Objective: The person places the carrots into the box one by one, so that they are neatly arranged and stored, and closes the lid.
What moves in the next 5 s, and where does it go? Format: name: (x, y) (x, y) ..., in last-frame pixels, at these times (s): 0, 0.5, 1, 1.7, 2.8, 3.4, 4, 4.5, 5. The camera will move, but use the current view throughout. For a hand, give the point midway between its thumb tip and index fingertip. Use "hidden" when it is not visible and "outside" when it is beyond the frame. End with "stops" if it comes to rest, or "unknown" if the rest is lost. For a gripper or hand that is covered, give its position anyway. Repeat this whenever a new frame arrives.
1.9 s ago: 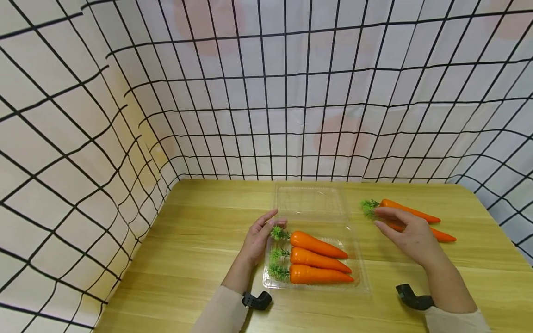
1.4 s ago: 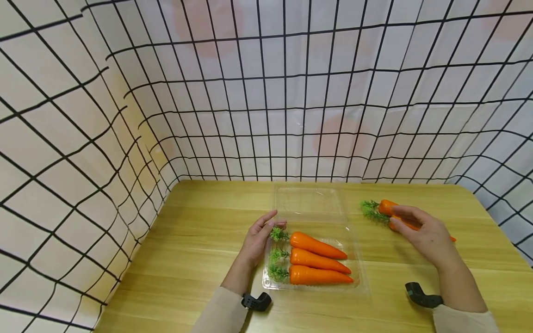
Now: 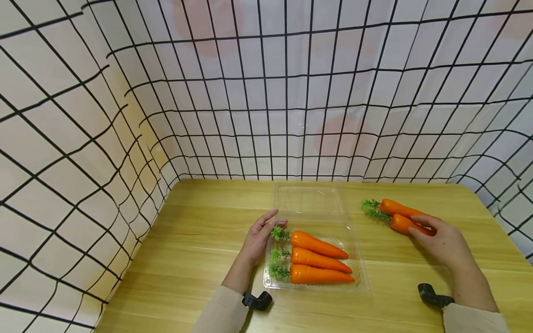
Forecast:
orange toy carrot: (414, 228) (412, 229) (408, 231) (404, 225) (381, 222) (364, 227) (350, 233) (339, 240) (326, 250)
right hand: (410, 219) (410, 225) (407, 228) (404, 222) (383, 220) (365, 227) (351, 233) (339, 241) (326, 249)

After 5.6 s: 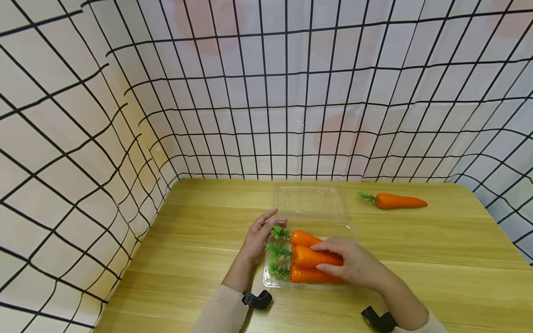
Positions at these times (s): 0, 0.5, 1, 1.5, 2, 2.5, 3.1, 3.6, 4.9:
right hand: (315, 258) (315, 259) (323, 251) (348, 229) (373, 205) (391, 189) (393, 196) stops

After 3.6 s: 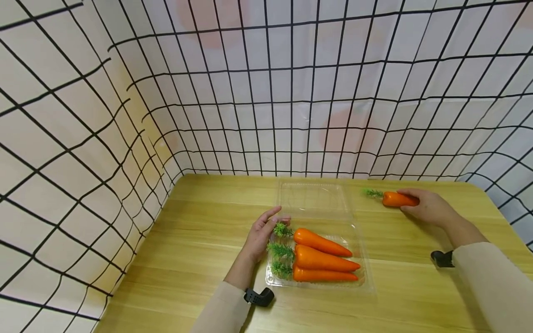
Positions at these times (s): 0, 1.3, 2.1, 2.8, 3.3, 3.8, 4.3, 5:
orange toy carrot: (402, 200) (397, 198) (379, 202) (360, 220) (342, 231) (326, 238) (319, 240) (318, 242)
right hand: (401, 199) (398, 197) (381, 203) (362, 220) (345, 231) (326, 237) (319, 241) (318, 242)

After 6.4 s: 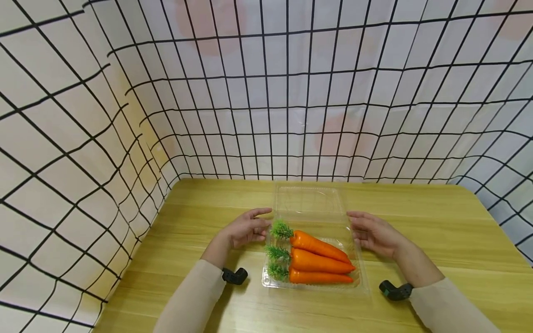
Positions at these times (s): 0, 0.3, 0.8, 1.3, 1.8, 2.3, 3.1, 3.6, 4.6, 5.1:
orange toy carrot: (318, 263) (318, 263) (318, 263) (318, 256) (316, 246) (316, 237) stops
orange toy carrot: (317, 246) (317, 246) (317, 246) (316, 240) (316, 231) (315, 223) stops
clear plastic box with hinged lid: (313, 242) (313, 242) (313, 241) (312, 235) (312, 225) (312, 218) (313, 224) stops
left hand: (275, 216) (276, 216) (275, 215) (275, 210) (276, 202) (276, 196) (275, 198) (275, 196) (269, 212) (270, 235)
right hand: (352, 217) (351, 217) (351, 217) (352, 212) (350, 204) (349, 198) (350, 199) (351, 199) (362, 220) (361, 239)

